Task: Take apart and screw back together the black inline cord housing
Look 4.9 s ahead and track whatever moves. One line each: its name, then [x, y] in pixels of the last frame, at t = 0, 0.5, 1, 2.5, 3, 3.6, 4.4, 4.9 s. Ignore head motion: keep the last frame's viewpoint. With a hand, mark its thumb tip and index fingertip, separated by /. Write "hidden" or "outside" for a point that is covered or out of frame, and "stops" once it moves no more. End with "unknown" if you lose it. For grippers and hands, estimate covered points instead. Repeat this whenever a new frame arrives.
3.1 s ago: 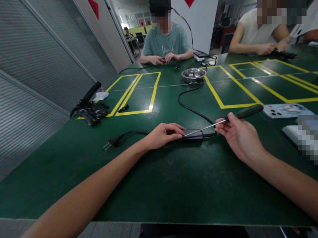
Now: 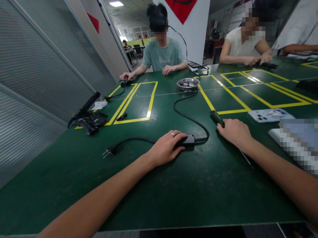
black housing top cover: [186, 139] [141, 123] [139, 120] [214, 113] [207, 121] stops
black housing bottom shell: [186, 145] [143, 127] [141, 125] [146, 127] [145, 128] [172, 132] [185, 150] [185, 150]
black power cord with circuit board: [185, 141] [141, 125] [139, 123] [142, 118] [138, 114] [148, 119] [177, 136] [185, 145]
left hand: [184, 148]/[189, 136] [141, 130]/[143, 122] [144, 126]/[143, 118] [148, 120]/[141, 117] [144, 115]/[137, 113] [154, 120]/[148, 117] [179, 140]/[176, 132] [185, 158]/[186, 140]
right hand: [216, 125]/[222, 127] [220, 203]/[201, 180] unknown

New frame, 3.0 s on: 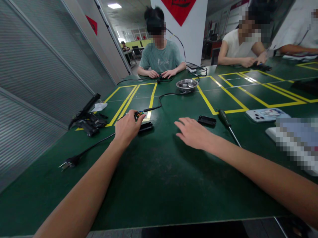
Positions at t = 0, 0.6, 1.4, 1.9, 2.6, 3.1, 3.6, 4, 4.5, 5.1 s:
black housing bottom shell: [146, 128] [172, 132] [185, 149] stops
black power cord with circuit board: [139, 115] [148, 120] [177, 135] [185, 145] stops
left hand: [144, 116]/[137, 114] [154, 120]/[148, 118] [179, 140]/[176, 132] [186, 157]/[186, 139] [183, 154]/[183, 143] [183, 153]/[185, 142] [183, 154]/[185, 143] [171, 145]/[170, 147] stops
right hand: [177, 133]/[175, 122] [177, 135]/[170, 133] [198, 141]/[194, 135] [196, 144]/[191, 141] [196, 145]/[193, 142] [198, 146]/[194, 144] [197, 146]/[194, 146] [197, 146]/[194, 146] [199, 139]/[196, 136] [209, 127]/[208, 116]

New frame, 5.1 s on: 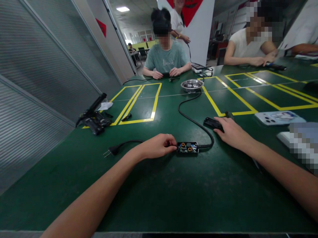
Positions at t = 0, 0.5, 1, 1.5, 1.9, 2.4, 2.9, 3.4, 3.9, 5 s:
green-handled screwdriver: [236, 127] [236, 127] [236, 127] [236, 127] [236, 127] [236, 127] [238, 131] [237, 116] [272, 102] [237, 114]
black housing top cover: [213, 124] [223, 111] [206, 131] [199, 137] [187, 144] [187, 144] [192, 144] stops
left hand: [177, 148]/[176, 148] [177, 148]/[176, 149] [177, 148]/[176, 149] [177, 148]/[176, 149] [176, 149]/[175, 149] [174, 139]/[175, 138] [195, 156]/[200, 140] [192, 154]/[199, 140] [192, 155]/[198, 140] [193, 155]/[197, 144]
right hand: [215, 129]/[214, 118] [224, 115]/[231, 103] [211, 133]/[210, 119] [202, 147]/[195, 128] [197, 152]/[186, 142] [198, 148]/[191, 139] [228, 125]/[236, 125] [234, 107]/[231, 112] [269, 98]/[276, 96] [237, 111]/[235, 111]

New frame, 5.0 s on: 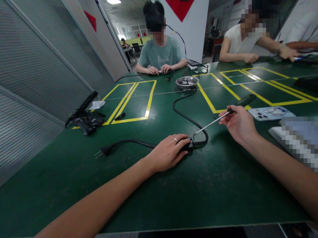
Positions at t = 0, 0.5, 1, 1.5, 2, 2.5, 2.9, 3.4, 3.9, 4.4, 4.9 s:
right hand: [231, 108]/[229, 107] [231, 109]/[229, 108] [233, 108]/[230, 108] [231, 108]/[230, 109] [231, 106]/[231, 107] [232, 106]/[231, 107] [234, 104]/[231, 106] [236, 105]/[230, 102] [233, 104]/[231, 108] [239, 106]/[234, 103] [244, 104]/[236, 100]

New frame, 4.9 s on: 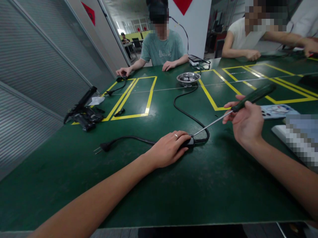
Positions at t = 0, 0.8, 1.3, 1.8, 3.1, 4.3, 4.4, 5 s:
green-handled screwdriver: [235, 109] [257, 101] [254, 97] [255, 97] [225, 114] [222, 116] [222, 117] [223, 119]
right hand: [247, 101]/[239, 97] [268, 91]/[267, 90] [261, 91]/[270, 85] [263, 89]/[272, 85] [234, 106]/[230, 104] [231, 110]/[228, 104] [227, 111]/[228, 109] [224, 112]/[225, 112]

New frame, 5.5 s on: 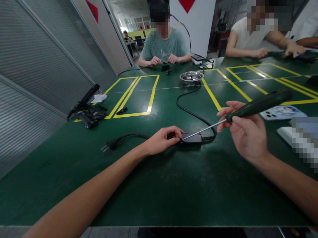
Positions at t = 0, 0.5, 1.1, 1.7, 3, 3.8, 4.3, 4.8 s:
green-handled screwdriver: [229, 118] [229, 118] [229, 118] [229, 117] [229, 112] [225, 131] stops
black housing top cover: [191, 138] [191, 138] [191, 137] [192, 137] [191, 137] [192, 137] [151, 112] [147, 113]
black housing bottom shell: [191, 143] [191, 144] [191, 143] [192, 143] [191, 143] [192, 144] [153, 116] [148, 117]
black power cord with circuit board: [191, 140] [191, 141] [191, 140] [192, 140] [191, 140] [191, 140] [151, 114] [146, 115]
left hand: [181, 140]/[182, 140] [180, 140]/[182, 141] [180, 140]/[182, 141] [180, 140]/[182, 141] [180, 140]/[182, 141] [190, 148]/[194, 135] [153, 120]/[153, 110] [149, 118]/[149, 111]
right hand: [234, 118]/[232, 105] [232, 114]/[231, 108] [233, 113]/[231, 108] [234, 114]/[229, 108] [228, 106]/[224, 112] [218, 126]/[220, 126] [223, 124]/[227, 126] [221, 125]/[227, 124]

